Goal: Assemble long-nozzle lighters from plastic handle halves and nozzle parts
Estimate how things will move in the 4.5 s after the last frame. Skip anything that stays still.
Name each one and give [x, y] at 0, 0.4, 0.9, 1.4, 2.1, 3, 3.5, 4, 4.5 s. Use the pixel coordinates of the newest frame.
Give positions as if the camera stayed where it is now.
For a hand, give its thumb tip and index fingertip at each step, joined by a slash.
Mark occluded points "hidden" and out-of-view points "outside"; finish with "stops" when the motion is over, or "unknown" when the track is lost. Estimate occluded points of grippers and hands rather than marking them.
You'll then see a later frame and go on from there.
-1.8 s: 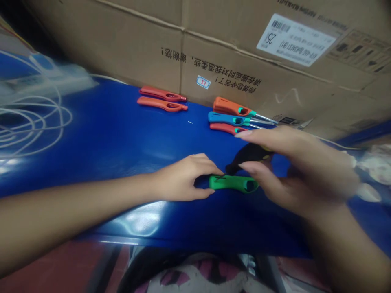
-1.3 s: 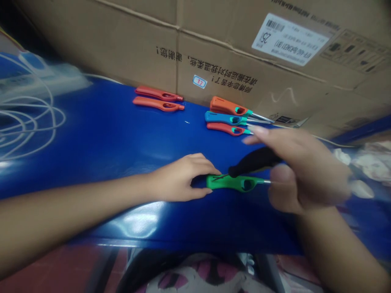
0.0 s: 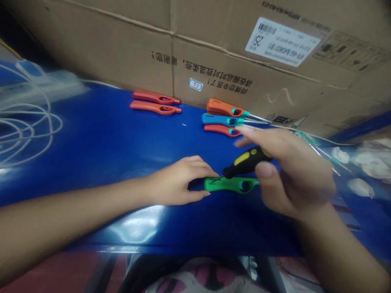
green long-nozzle lighter: [233, 185] [232, 185] [231, 186] [228, 184] [232, 185] [229, 186] [232, 185] [233, 184] [212, 185]
black and yellow screwdriver: [246, 162] [245, 161] [246, 166] [238, 154] [246, 165] [249, 170] [245, 170] [242, 166] [230, 182]
right hand: [251, 165]/[237, 132] [258, 162]/[241, 143] [234, 179]/[231, 153] [243, 166]/[227, 136] [254, 168]/[232, 146] [237, 176]/[236, 153] [257, 171]/[238, 153] [251, 172]/[231, 158] [241, 185]/[214, 175]

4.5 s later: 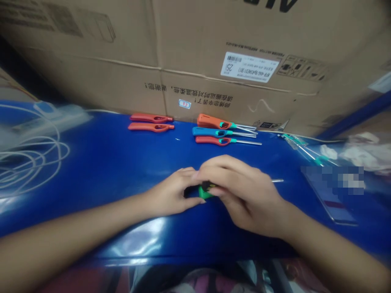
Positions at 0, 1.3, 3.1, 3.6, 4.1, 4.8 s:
green long-nozzle lighter: [205, 193] [224, 120] [229, 127] stops
black and yellow screwdriver: [208, 186] [251, 161] [265, 156] [315, 131] [301, 143] [298, 145]
orange plastic handle half: [151, 126] [151, 126] hidden hidden [227, 179] [228, 181]
orange plastic handle half: [151, 129] [151, 129] hidden hidden [220, 183] [221, 184]
left hand: [207, 201]/[211, 193] [212, 121]/[214, 116] unknown
right hand: [220, 188]/[192, 181] [244, 164]/[241, 161] [269, 156]/[260, 161] [304, 132]/[298, 130] [296, 151]/[297, 148] [284, 136]/[284, 130]

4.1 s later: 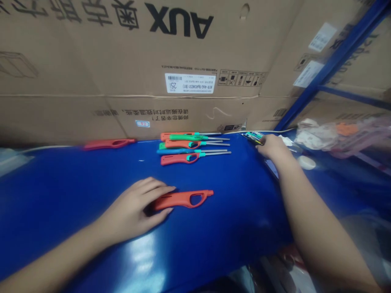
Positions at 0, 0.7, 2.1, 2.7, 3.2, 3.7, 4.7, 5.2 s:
orange plastic handle half: [182, 198] [184, 199] [187, 183] [182, 189] [173, 185] stops
orange plastic handle half: [182, 202] [184, 202] [187, 197] [187, 215] [184, 209] [182, 206] [174, 205] [170, 205]
metal nozzle with wires: hidden hidden hidden hidden hidden hidden [249, 120] [192, 174]
left hand: [167, 208]/[176, 190] [166, 207]/[175, 190] [169, 201]/[170, 185] [167, 201]/[170, 185] [164, 206]/[176, 196] [168, 216]/[182, 201] [162, 213]/[172, 200] [155, 198]/[163, 190]
right hand: [257, 147]/[257, 144] [240, 137]/[240, 132] [203, 171]/[203, 176] [192, 202]/[196, 196] [201, 181]/[202, 177] [264, 143]/[267, 138] [259, 128]/[259, 125] [199, 176]/[194, 176]

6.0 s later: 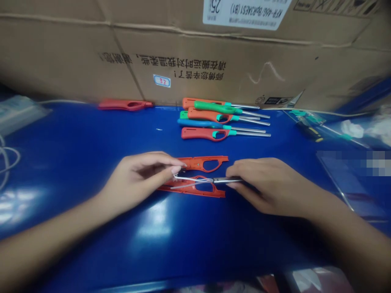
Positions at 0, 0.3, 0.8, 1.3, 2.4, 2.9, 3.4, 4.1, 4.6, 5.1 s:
metal nozzle with wires: [220, 180] [221, 179] [223, 189] [223, 191] [223, 190] [222, 193] [223, 189] [216, 192] [214, 194] [213, 196]
left hand: [179, 170]/[181, 168] [179, 173]/[184, 170] [180, 182]/[191, 178] [179, 187]/[195, 183] [177, 185]/[191, 181] [180, 187]/[192, 183] [181, 189]/[193, 185] [183, 187]/[193, 179] [185, 185]/[192, 179] [186, 184]/[192, 180]
right hand: [234, 186]/[228, 183] [236, 185]/[228, 184] [235, 191]/[236, 196] [234, 194]/[228, 196] [233, 196]/[228, 196] [232, 197]/[231, 200] [225, 197]/[221, 189] [214, 194]/[211, 193] [214, 196]/[214, 196] [214, 197]/[215, 196]

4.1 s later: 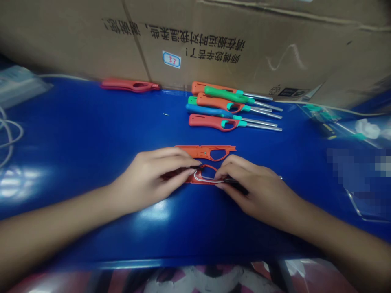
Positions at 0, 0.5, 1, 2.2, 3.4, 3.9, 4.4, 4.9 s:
left hand: [191, 173]/[202, 166] [194, 171]/[200, 166] [194, 170]/[199, 167] [190, 178]/[201, 174] [191, 178]/[197, 172] [190, 176]/[197, 174] [192, 179]/[202, 171] [190, 177]/[197, 171]
right hand: [221, 183]/[217, 181] [220, 185]/[220, 185] [220, 186]/[222, 185] [227, 192]/[219, 188] [254, 184]/[238, 184] [252, 185]/[240, 189] [218, 200]/[200, 175] [222, 201]/[209, 174]

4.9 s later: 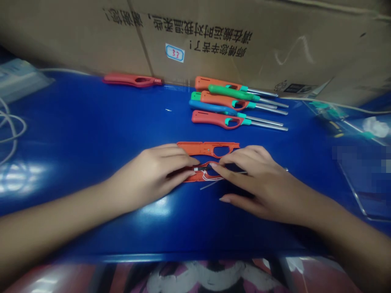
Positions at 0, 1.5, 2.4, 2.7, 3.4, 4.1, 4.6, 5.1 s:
orange plastic handle half: [199, 175] [202, 175] [203, 171] [201, 170] [201, 170] [203, 169] stops
metal nozzle with wires: [233, 173] [236, 174] [237, 176] [238, 174] [223, 176] [219, 177] stops
left hand: [194, 173]/[200, 168] [185, 187]/[196, 175] [184, 178]/[208, 171] [183, 179]/[208, 179] [184, 179]/[210, 177] [186, 180]/[210, 174] [194, 180]/[205, 176] [193, 180]/[208, 177]
right hand: [226, 197]/[212, 171] [244, 176]/[241, 175] [236, 175]/[242, 179] [237, 173]/[238, 174] [226, 191]/[228, 191] [228, 180]/[220, 181] stops

